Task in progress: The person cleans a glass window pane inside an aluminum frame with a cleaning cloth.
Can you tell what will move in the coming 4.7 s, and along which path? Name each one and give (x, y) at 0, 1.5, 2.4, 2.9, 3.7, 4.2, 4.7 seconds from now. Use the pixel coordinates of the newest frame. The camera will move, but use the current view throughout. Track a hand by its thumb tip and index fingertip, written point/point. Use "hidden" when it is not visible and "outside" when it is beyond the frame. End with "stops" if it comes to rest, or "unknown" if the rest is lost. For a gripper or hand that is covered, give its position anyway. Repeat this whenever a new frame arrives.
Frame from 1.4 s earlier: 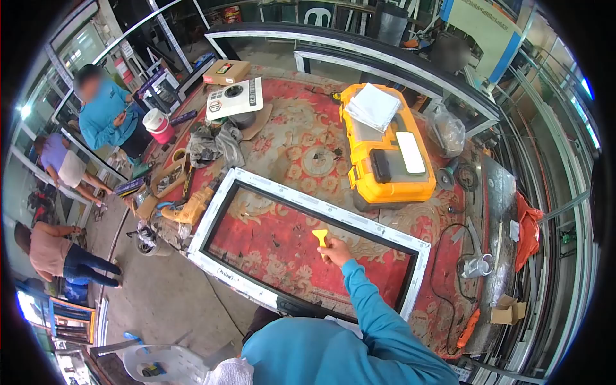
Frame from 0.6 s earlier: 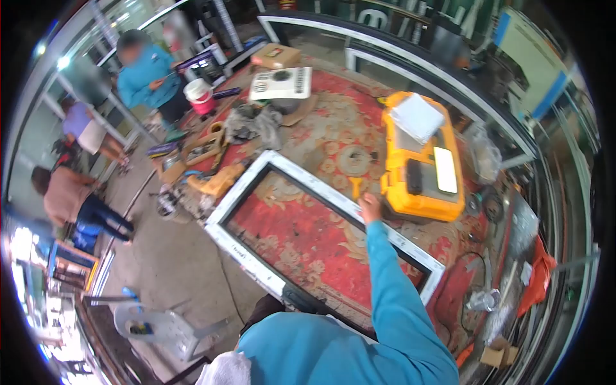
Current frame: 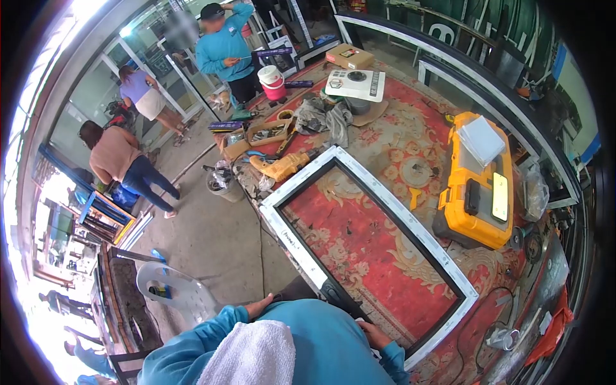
grey cleaning cloth: (323, 117) (311, 103) (259, 172) (263, 175) (312, 178) (299, 172) (292, 180)
left hand: (274, 298)/(278, 310) (254, 173)/(260, 177) (350, 135)/(363, 145) (347, 143)/(355, 149) (318, 146)/(320, 149) (270, 154)/(268, 156) unknown
right hand: (353, 331)/(349, 326) (309, 99)/(314, 92) (510, 214)/(520, 223) (515, 222)/(520, 229) (352, 180)/(366, 175) (349, 145)/(361, 139) (308, 160)/(322, 149)

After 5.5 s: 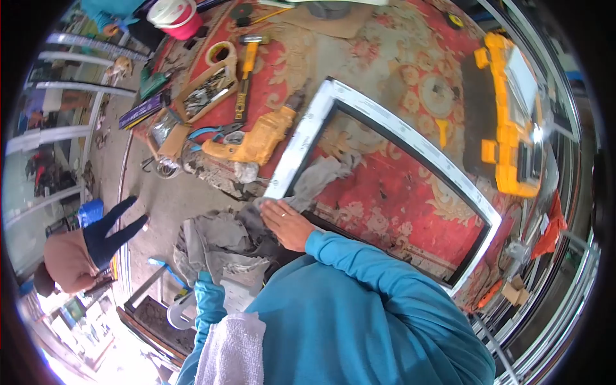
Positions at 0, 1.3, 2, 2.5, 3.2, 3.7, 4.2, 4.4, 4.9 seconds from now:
grey cleaning cloth: (245, 236) (438, 264) (462, 212) (438, 188) (335, 137) (447, 206) (451, 226) (450, 232) (412, 207)
left hand: (226, 238)/(222, 233) (394, 272)/(394, 265) (436, 229)/(439, 223) (414, 209)/(417, 199) (284, 161)/(287, 146) (421, 209)/(406, 210) (444, 240)/(425, 239) (437, 241)/(421, 244) (363, 155)/(355, 165)
right hand: (277, 233)/(265, 215) (453, 275)/(463, 278) (490, 215)/(499, 216) (461, 192)/(478, 190) (369, 127)/(373, 102) (478, 214)/(490, 210) (456, 274)/(460, 269) (445, 280)/(445, 280) (400, 271)/(404, 262)

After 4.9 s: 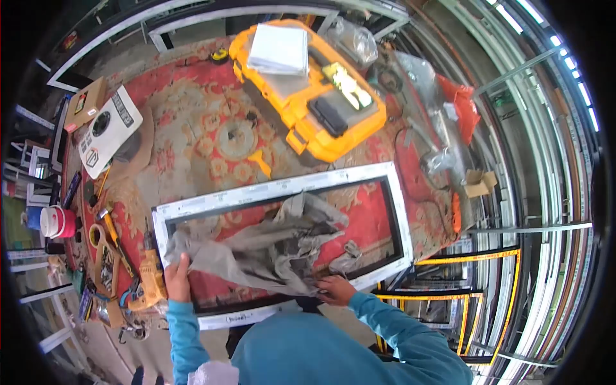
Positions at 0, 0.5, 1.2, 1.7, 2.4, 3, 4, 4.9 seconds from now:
grey cleaning cloth: (269, 250) (205, 264) (152, 250) (169, 241) (335, 210) (324, 206) (320, 204) (302, 240)
left hand: (186, 257)/(192, 265) (122, 285)/(128, 295) (80, 273)/(87, 261) (80, 253)/(89, 236) (297, 246)/(300, 255) (295, 251)/(291, 244) (299, 242)/(296, 217) (263, 255)/(259, 242)
right hand: (320, 296)/(319, 286) (243, 314)/(243, 306) (177, 279)/(184, 278) (212, 255)/(215, 246) (361, 201)/(363, 194) (365, 230)/(358, 229) (381, 199)/(382, 182) (346, 276)/(349, 274)

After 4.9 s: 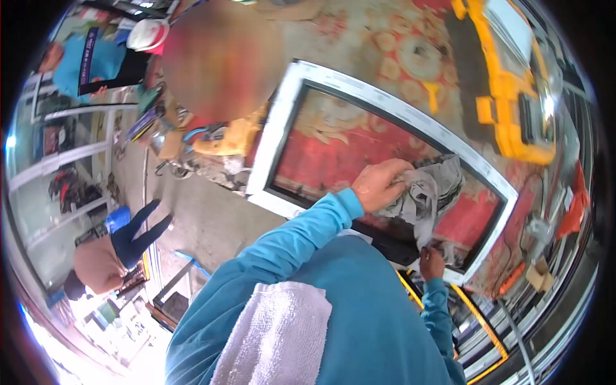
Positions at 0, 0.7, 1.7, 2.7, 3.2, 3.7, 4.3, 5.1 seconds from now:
grey cleaning cloth: (426, 194) (237, 138) (382, 106) (459, 245) (311, 250) (175, 135) (262, 232) (272, 93)
aluminum window frame with glass pane: (380, 173) (380, 173) (388, 181) (427, 194) (392, 189) (391, 204) (389, 209) (376, 208)
left hand: (402, 186)/(408, 170) (178, 162)/(179, 150) (349, 107)/(350, 71) (314, 194)/(296, 166) (78, 145)/(67, 104) (39, 157)/(42, 133) (254, 287)/(284, 233) (243, 101)/(260, 67)
right hand: (423, 251)/(425, 252) (307, 106)/(308, 102) (436, 154)/(450, 130) (498, 294)/(513, 290) (465, 320)/(508, 306) (415, 328)/(462, 308) (409, 319)/(449, 310) (416, 313)/(451, 308)

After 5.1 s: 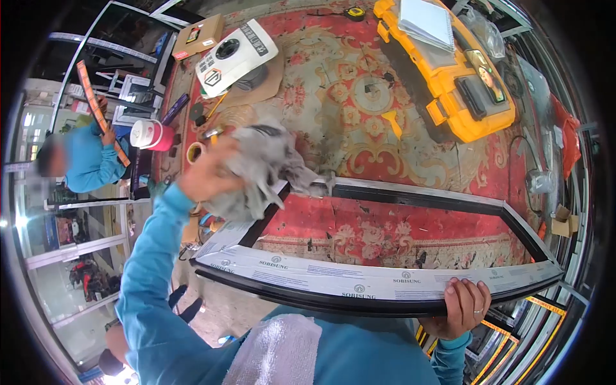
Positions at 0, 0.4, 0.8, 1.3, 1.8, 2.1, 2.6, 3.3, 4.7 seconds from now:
grey cleaning cloth: (258, 171) (299, 172) (341, 170) (428, 177) (469, 186) (477, 185) (496, 184) (557, 262) (483, 207)
aluminum window frame with glass pane: (380, 239) (403, 235) (449, 235) (480, 239) (505, 250) (516, 252) (520, 248) (519, 248) (484, 243)
left hand: (239, 182)/(244, 154) (299, 198)/(316, 171) (355, 203)/(375, 182) (452, 217)/(463, 201) (493, 217)/(497, 204) (500, 214)/(503, 201) (522, 206)/(518, 198) (564, 282)/(562, 278) (462, 216)/(465, 207)
right hand: (427, 306)/(452, 288) (426, 313)/(451, 288) (435, 306)/(455, 281) (445, 307)/(460, 285) (468, 319)/(476, 303) (487, 311)/(506, 290) (495, 301)/(502, 291) (483, 311)/(501, 294) (475, 309)/(510, 286)

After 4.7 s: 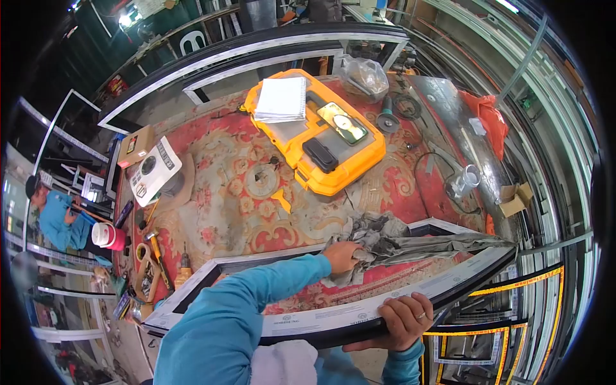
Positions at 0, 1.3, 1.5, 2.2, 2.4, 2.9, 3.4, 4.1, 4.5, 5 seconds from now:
grey cleaning cloth: (380, 243) (475, 268) (480, 255) (491, 258) (497, 251) (477, 221) (394, 214) (254, 248) (244, 247) (207, 227)
aluminum window frame with glass pane: (327, 282) (374, 288) (401, 284) (413, 281) (418, 278) (407, 272) (378, 270) (261, 296) (281, 291) (288, 284)
left hand: (358, 260)/(361, 250) (498, 273)/(490, 254) (504, 244)/(499, 240) (511, 253)/(510, 247) (520, 240)/(516, 236) (493, 207)/(486, 189) (391, 234)/(389, 224) (239, 268)/(243, 258) (227, 260)/(228, 257) (188, 216)/(188, 212)
right hand: (346, 343)/(387, 313) (359, 343)/(389, 319) (362, 344)/(393, 317) (372, 344)/(390, 322) (377, 337)/(389, 321) (371, 343)/(396, 318) (356, 338)/(391, 305) (336, 337)/(372, 295) (356, 344)/(391, 296) (350, 341)/(389, 295)

